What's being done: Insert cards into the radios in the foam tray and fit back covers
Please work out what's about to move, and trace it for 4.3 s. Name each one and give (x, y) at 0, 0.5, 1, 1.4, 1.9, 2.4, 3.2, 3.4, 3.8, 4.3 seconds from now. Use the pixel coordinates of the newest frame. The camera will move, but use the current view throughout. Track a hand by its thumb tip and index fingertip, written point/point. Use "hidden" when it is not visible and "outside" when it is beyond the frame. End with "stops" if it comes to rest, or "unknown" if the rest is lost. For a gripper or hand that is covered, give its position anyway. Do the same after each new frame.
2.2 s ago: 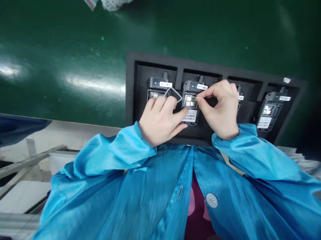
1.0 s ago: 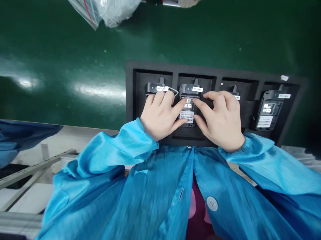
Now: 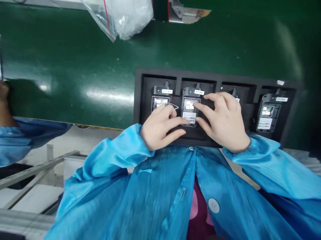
thin rectangular gasket: (172, 108) (165, 126) (161, 105) stops
left hand: (185, 132)/(188, 122) (161, 152)/(164, 159) unknown
right hand: (199, 117)/(197, 104) (171, 126)/(171, 125) (163, 105)/(167, 108) (165, 102)/(171, 104) (165, 103)/(168, 100) (175, 117)/(165, 110) (174, 114)/(166, 100) (174, 114)/(166, 100) (173, 120)/(165, 111) (171, 116)/(164, 101)

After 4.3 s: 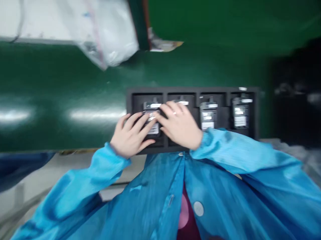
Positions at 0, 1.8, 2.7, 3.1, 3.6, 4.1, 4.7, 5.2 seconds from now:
black radio back cover: hidden (317, 110) (244, 112) (242, 111) (245, 111) (249, 113) (245, 114) (248, 116)
left hand: (154, 140)/(156, 119) (241, 158)/(245, 137) (238, 150)/(242, 128) (238, 150)/(241, 128) (244, 132)/(244, 110) (243, 128)/(244, 112) (245, 125)/(250, 105) (247, 126)/(255, 104)
right hand: (163, 126)/(155, 114) (297, 115)/(315, 91) (247, 111)/(241, 100) (246, 112)/(241, 100) (248, 116)/(244, 105) (263, 119)/(267, 99) outside unknown

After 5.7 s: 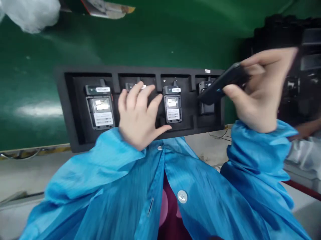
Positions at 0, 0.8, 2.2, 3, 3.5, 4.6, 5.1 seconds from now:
black handheld radio: (173, 105) (173, 105) (173, 105) (173, 104) (170, 102) (177, 104) (175, 98)
black radio back cover: hidden (168, 105) (173, 106) (175, 108) (171, 108) (178, 109) (177, 104)
black radio back cover: hidden hidden hidden hidden hidden outside (281, 64)
left hand: (170, 125)/(165, 95) (170, 120)/(165, 102) (171, 124)/(169, 100) (171, 122)/(164, 102) (174, 122)/(165, 102) (171, 117)/(171, 100) (170, 121)/(167, 99)

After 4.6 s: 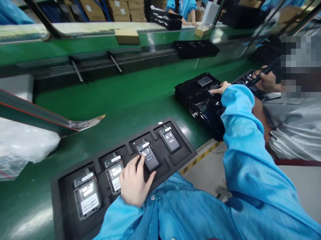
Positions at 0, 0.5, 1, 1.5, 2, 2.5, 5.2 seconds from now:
black radio back cover: (215, 89) (185, 112) (118, 164) (114, 177) (113, 178) (116, 177) (119, 180)
black radio back cover: (205, 81) (205, 81) hidden hidden hidden hidden (98, 165)
left hand: (150, 169)/(143, 156) (148, 174)/(138, 158) (124, 194)/(104, 178) (118, 192)/(103, 176) (116, 193)/(100, 176) (117, 192)/(103, 175) (99, 215)/(76, 207)

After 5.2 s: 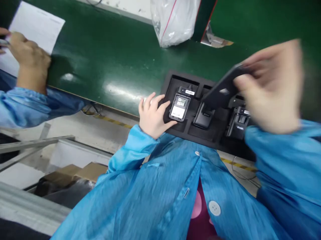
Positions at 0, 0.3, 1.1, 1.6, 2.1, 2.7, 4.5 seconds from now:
black foam tray: (221, 117) (221, 117) (221, 117) (221, 117) (221, 117) (221, 117) (302, 22)
black radio back cover: (224, 89) (180, 105) (179, 107) (180, 106) (175, 105) (177, 108) (177, 108)
left hand: (175, 122)/(169, 103) (180, 121)/(171, 105) (179, 119)/(171, 109) (184, 121)/(177, 105) (175, 120)/(172, 103) (168, 114)/(160, 97) unknown
right hand: (237, 81)/(244, 62) (182, 97)/(181, 92) (181, 105)/(180, 96) (216, 100)/(212, 86) (254, 129)/(252, 122) (240, 147)/(243, 142) (307, 61)/(320, 57)

